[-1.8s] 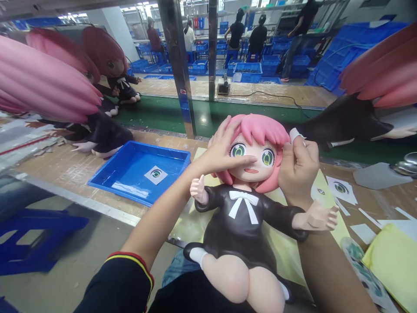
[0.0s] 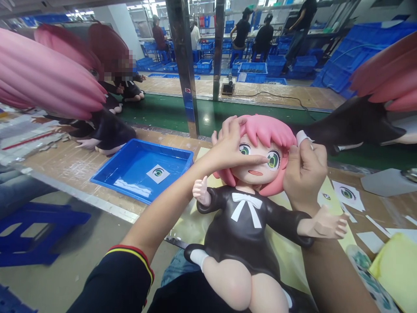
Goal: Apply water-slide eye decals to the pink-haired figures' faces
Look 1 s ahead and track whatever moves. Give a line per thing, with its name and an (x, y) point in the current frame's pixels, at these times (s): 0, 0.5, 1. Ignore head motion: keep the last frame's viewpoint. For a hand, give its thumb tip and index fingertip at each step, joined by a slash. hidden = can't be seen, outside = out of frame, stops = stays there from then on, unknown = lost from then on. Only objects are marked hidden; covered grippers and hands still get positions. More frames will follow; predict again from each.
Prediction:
left hand: (270, 163)/(250, 118) (269, 162)/(250, 119) (265, 155)/(246, 120)

